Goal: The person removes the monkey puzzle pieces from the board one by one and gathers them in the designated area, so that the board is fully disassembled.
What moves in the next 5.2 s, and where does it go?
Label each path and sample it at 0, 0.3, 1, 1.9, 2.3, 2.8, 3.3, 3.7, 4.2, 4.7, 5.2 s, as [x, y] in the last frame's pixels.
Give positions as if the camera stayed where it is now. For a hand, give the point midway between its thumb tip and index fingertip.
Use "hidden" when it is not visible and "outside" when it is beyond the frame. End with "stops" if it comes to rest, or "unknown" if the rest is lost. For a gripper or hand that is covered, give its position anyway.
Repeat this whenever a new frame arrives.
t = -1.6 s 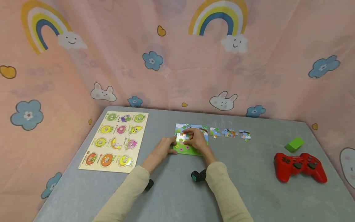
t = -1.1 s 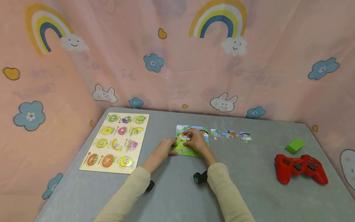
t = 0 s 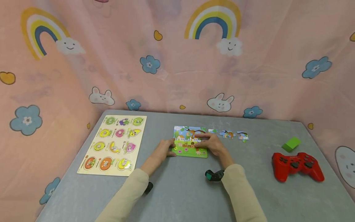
jigsaw piece with white house: [190, 140] [198, 140] [212, 143] [214, 145] stops
right hand: [200, 140] [206, 141] [220, 143] [221, 145] [221, 139] [204, 136] [196, 139] [195, 139] [195, 137] [196, 139] [196, 140]

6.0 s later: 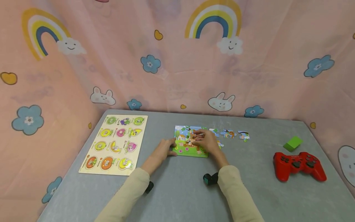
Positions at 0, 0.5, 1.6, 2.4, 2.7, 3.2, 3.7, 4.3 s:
jigsaw piece with monkey face: [191, 140] [193, 141] [216, 143] [229, 145] stops
right hand: [198, 137] [202, 137] [224, 140] [237, 143] [238, 144] [237, 145] [240, 141] [237, 139]

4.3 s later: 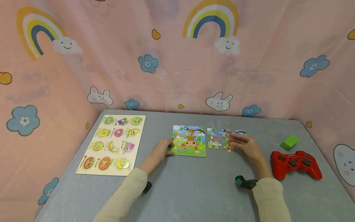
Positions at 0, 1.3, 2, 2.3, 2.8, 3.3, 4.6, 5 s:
jigsaw piece with tree and monkey ear: [201, 141] [201, 141] [200, 141] [200, 140] [200, 139] [205, 139] [241, 144] [242, 146]
right hand: [234, 139] [207, 137] [203, 140] [203, 139] [204, 138] [212, 138] [247, 144] [248, 144]

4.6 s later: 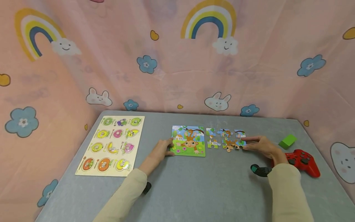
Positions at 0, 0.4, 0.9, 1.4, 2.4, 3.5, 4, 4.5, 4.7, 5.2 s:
right hand: [246, 143] [247, 144] [248, 145] [248, 144] [240, 139] [187, 143] [184, 146] stops

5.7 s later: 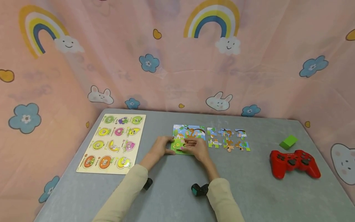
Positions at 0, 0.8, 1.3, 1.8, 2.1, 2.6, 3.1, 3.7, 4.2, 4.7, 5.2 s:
green corner jigsaw piece with flowers: [179, 145] [194, 149] [204, 151] [211, 154] [213, 156] stops
right hand: [188, 143] [203, 148] [212, 150] [219, 152] [221, 154] [220, 155] [220, 156] [217, 148] [200, 141] [198, 144] [196, 147]

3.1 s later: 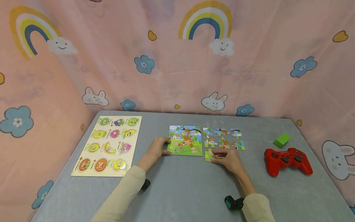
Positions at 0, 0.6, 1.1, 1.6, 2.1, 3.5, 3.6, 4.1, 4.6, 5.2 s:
green jigsaw piece with pink flower: [185, 150] [185, 150] [185, 150] [185, 150] [185, 150] [187, 148] [188, 148] [194, 149] [206, 151] [222, 156]
right hand: [216, 155] [213, 148] [196, 141] [195, 145] [192, 147] [194, 146] [195, 146] [202, 147] [215, 149] [230, 154]

